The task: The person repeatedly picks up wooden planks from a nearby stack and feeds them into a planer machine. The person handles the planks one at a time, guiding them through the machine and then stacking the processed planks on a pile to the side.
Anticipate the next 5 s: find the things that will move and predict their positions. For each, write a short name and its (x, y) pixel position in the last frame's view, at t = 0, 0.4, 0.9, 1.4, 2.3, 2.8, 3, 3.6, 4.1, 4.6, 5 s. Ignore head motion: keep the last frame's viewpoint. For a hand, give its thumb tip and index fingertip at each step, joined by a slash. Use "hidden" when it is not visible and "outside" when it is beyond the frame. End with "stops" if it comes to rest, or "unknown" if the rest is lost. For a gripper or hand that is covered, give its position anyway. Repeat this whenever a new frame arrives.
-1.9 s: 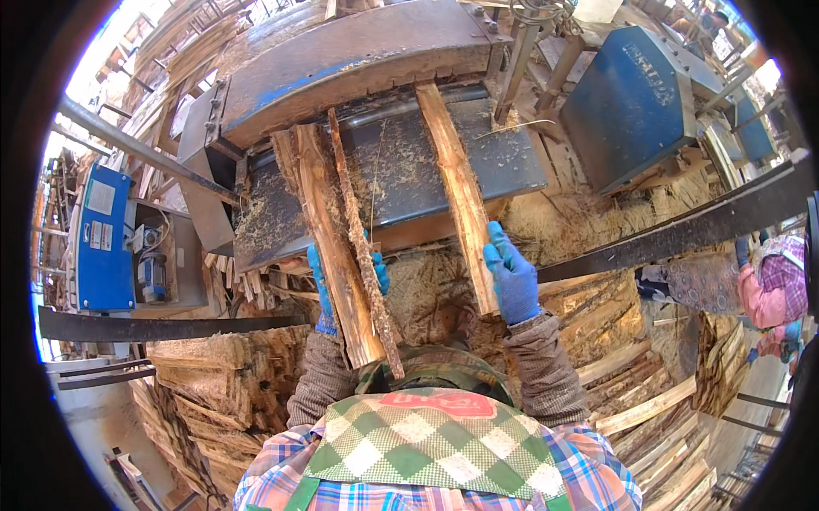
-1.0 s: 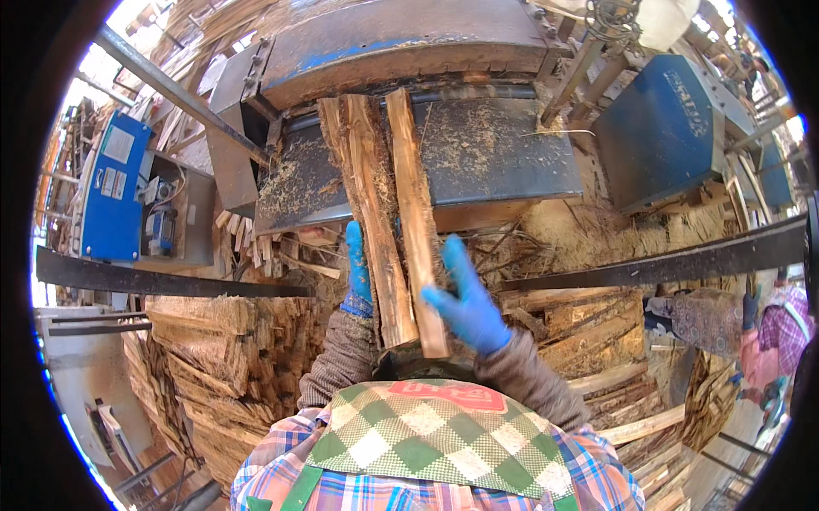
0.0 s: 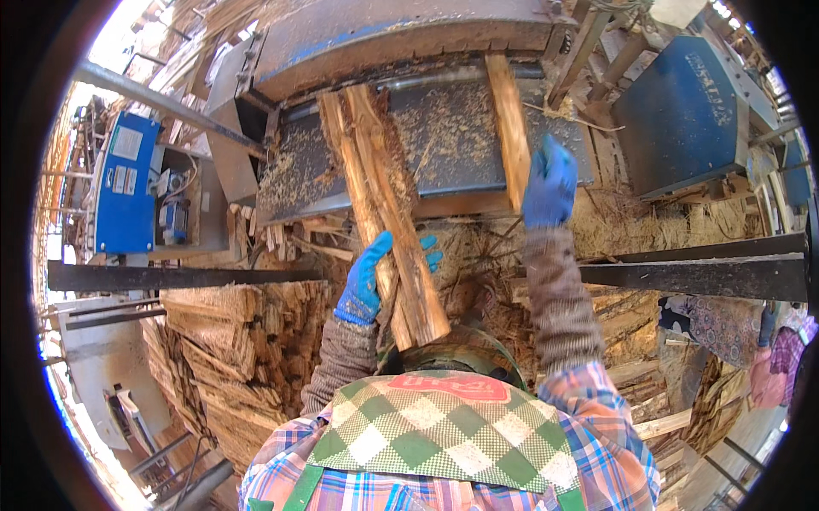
bark-edged narrow plank: (508, 128) (493, 71) hidden hidden hidden hidden hidden hidden hidden hidden hidden
small bundle of rough planks: (380, 211) (382, 204) (356, 202) (275, 36) hidden hidden hidden hidden hidden hidden hidden
large bundle of rough planks: hidden hidden hidden hidden outside outside outside outside outside (261, 411) (339, 269)
left hand: (384, 235)/(414, 227) (393, 226)/(414, 223) (368, 245)/(375, 252) (235, 100)/(295, 81) outside outside outside outside outside (339, 472)/(314, 444) (328, 334)/(354, 301)
right hand: (539, 152)/(549, 138) (411, 282)/(442, 241) (413, 297)/(419, 283) (329, 30)/(340, 27) (319, 461)/(321, 449) outside outside outside (338, 510)/(337, 497) (339, 440)/(330, 420) (366, 335)/(382, 299)

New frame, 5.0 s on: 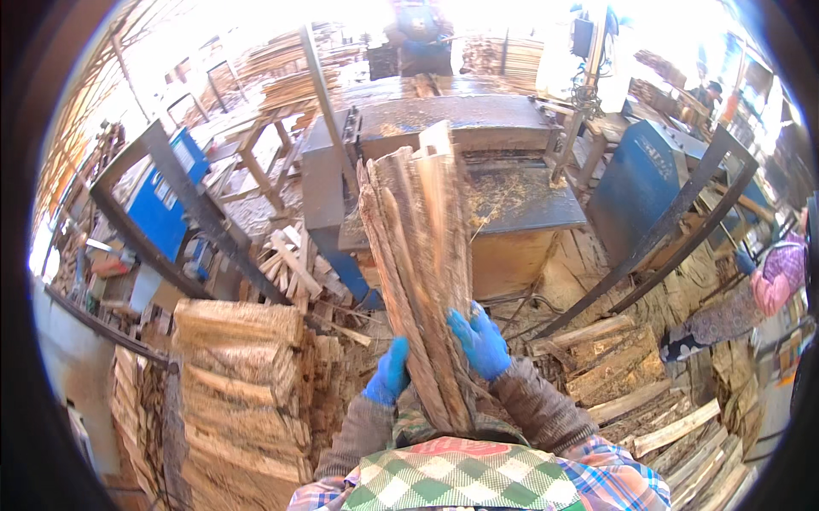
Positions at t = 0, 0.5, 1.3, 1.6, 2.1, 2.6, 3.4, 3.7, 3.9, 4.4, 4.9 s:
large bundle of rough planks: (420, 275) (386, 273) (392, 263) (384, 270) (384, 272) (384, 273) (400, 260) (404, 265) (409, 266) (408, 255) (416, 252)
tapered wooden plank: hidden (436, 256) (472, 94) (472, 94) (472, 94) hidden hidden hidden hidden hidden hidden
pale flat plank: hidden (410, 260) (417, 255) (434, 247) (524, 237) (518, 211) hidden hidden hidden hidden hidden
pale knotted plank: hidden hidden hidden (411, 272) (408, 272) (404, 273) (420, 259) (460, 258) (503, 236) (499, 218) (494, 171)
bark-edged pale plank: hidden hidden hidden hidden hidden hidden hidden (433, 273) (435, 270) (436, 255) (457, 254)
left hand: (400, 337)/(412, 325) (373, 288)/(413, 284) (383, 283)/(419, 277) (384, 281)/(420, 275) unknown
right hand: (450, 316)/(455, 299) (449, 329)/(456, 316) (461, 178)/(472, 166) (449, 312)/(452, 300) (551, 285)/(559, 276) (544, 243)/(551, 234) (456, 285)/(464, 245) (492, 307)/(502, 287) (524, 280)/(529, 270) (521, 245)/(536, 238) (518, 191)/(525, 185)

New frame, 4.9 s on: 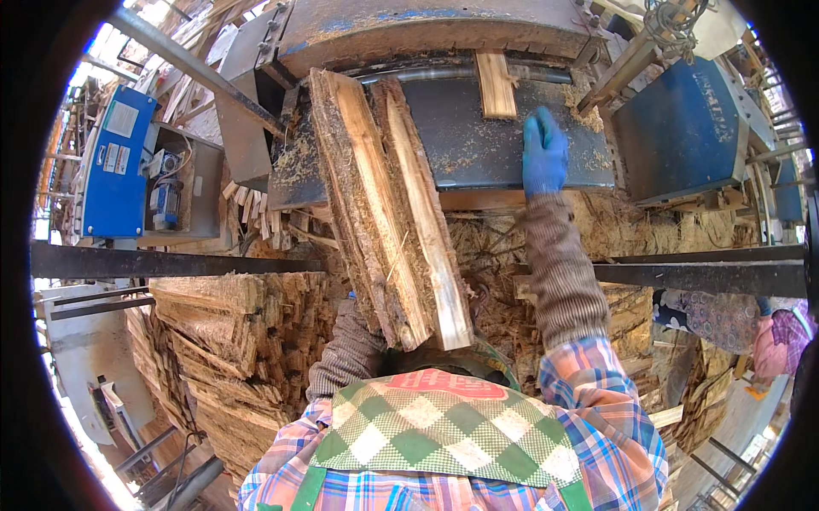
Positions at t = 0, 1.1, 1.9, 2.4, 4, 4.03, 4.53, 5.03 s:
large bundle of rough planks: (369, 211) (368, 215) (345, 228) (354, 203) (366, 203) (364, 202) (390, 195) hidden
bark-edged pale plank: (425, 211) (525, 157) hidden hidden hidden hidden hidden hidden
wide rough plank: hidden (379, 210) (384, 215) (497, 178) hidden hidden hidden hidden
wide brown plank: hidden hidden hidden (361, 202) (494, 170) (494, 168) (485, 92) hidden
left hand: (364, 241)/(406, 217) (360, 245)/(400, 223) (289, 260)/(338, 235) (314, 225)/(376, 204) (337, 219)/(382, 203) (337, 221)/(383, 205) (376, 212)/(389, 202) (383, 208)/(387, 194)
right hand: (528, 123)/(541, 111) (559, 211)/(562, 197) (408, 302)/(421, 264) (528, 233)/(535, 212) (530, 223)/(536, 205) (529, 217)/(539, 200) (528, 117)/(536, 111) (463, 271)/(488, 235)

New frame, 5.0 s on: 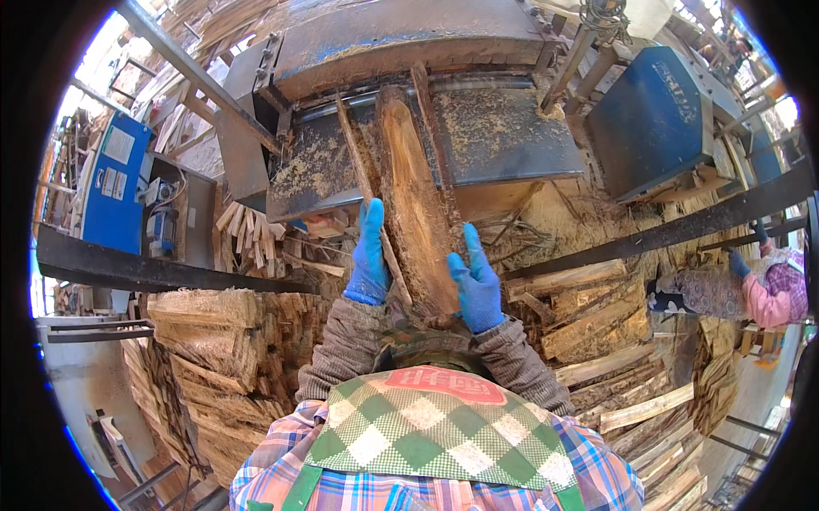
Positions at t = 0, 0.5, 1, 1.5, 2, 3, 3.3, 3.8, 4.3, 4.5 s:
rounded wood slab: (416, 204) (441, 214) (484, 175) (467, 102) hidden hidden hidden hidden hidden hidden
thin wood strip: (435, 147) (450, 176) (521, 124) (474, 54) outside hidden hidden hidden hidden hidden
reddish bark slab: (371, 194) (408, 217) (377, 202) (381, 188) (367, 74) hidden hidden hidden hidden hidden
left hand: (375, 209)/(378, 202) (411, 236)/(396, 233) (380, 222)/(356, 226) (388, 229)/(367, 232) (357, 186)/(344, 165) (286, 428)/(301, 400) (277, 407)/(283, 380) (288, 433)/(281, 404) (285, 423)/(289, 394) (285, 419)/(300, 390)
right hand: (453, 262)/(473, 229) (474, 280)/(483, 270) (518, 211)/(516, 219) (501, 113)/(514, 99) (424, 100)/(433, 87) (250, 400)/(239, 381) (246, 403)/(233, 390) (268, 433)/(243, 418) (264, 423)/(266, 381) (265, 418)/(270, 376)

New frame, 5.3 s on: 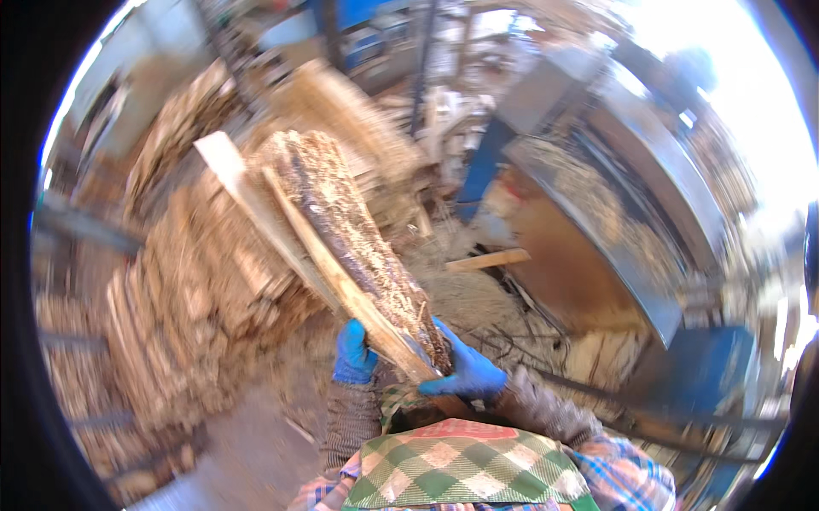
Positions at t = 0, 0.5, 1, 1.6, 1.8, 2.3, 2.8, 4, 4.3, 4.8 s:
bundle of dusty planks: (343, 249) (587, 244) (566, 246) (562, 247) (574, 245) (554, 233) (573, 231) (563, 229) (559, 232) (598, 257)
brown wood slab: hidden hidden hidden (615, 256) (678, 212) hidden hidden hidden hidden hidden
flat tan plank: hidden hidden (575, 252) (563, 261) (574, 263) (583, 264) (624, 297) hidden hidden hidden
left hand: (354, 322)/(365, 304) (540, 295)/(531, 285) (529, 225)/(559, 260) (530, 224)/(558, 258) (535, 220)/(569, 262) (518, 223)/(541, 254) (554, 234)/(559, 254) (543, 233)/(546, 255) (533, 244)/(538, 268) (565, 271)/(558, 270)
right hand: (431, 389)/(435, 325) (533, 324)/(578, 306) (533, 320)/(537, 323) (577, 325)/(574, 327) (668, 243)/(669, 246) (570, 316)/(554, 323) (612, 343)/(595, 348) (639, 224)/(650, 219) (585, 246)/(588, 249) (574, 327)/(600, 322)

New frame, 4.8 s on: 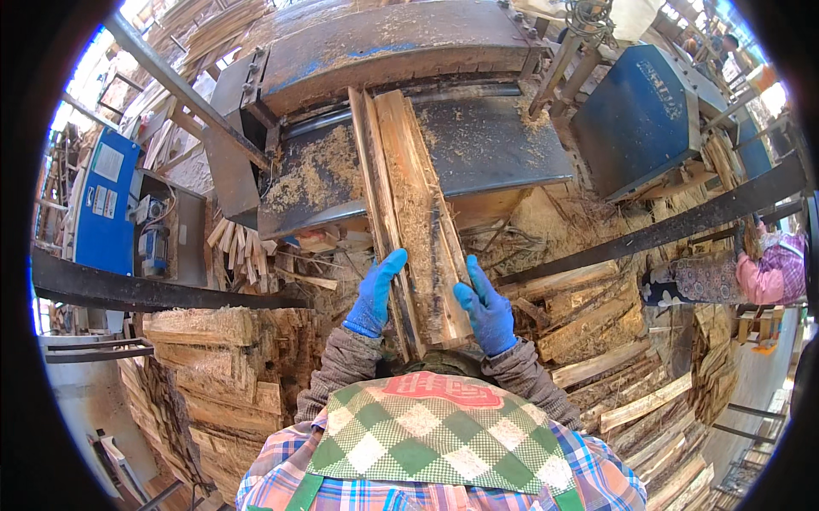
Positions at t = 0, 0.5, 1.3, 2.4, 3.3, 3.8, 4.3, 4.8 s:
bundle of dusty planks: (399, 224) (387, 228) (379, 212) (395, 224) (408, 220) hidden hidden hidden
wide tan plank: (420, 217) (429, 217) (441, 163) hidden hidden hidden hidden hidden
orange-tan plank: hidden hidden hidden (471, 203) (447, 101) hidden hidden hidden
dark-edged brown plank: hidden hidden hidden hidden hidden (474, 225) (514, 183) (486, 116)
slim pale plank with bark: hidden hidden hidden hidden hidden (422, 221) (407, 203) (401, 205)
left hand: (398, 255)/(403, 247) (393, 250)/(416, 245) (380, 248)/(406, 242) (403, 245)/(415, 240) (413, 237)/(421, 237) (435, 241)/(439, 233) (422, 230)/(426, 222) (420, 230)/(428, 233)
right hand: (449, 297)/(472, 258) (473, 281)/(477, 251) (478, 197)/(484, 180) (496, 271)/(500, 251) (480, 164)/(480, 154) (497, 294)/(508, 272) (538, 219)/(537, 210) (528, 119)/(528, 121)

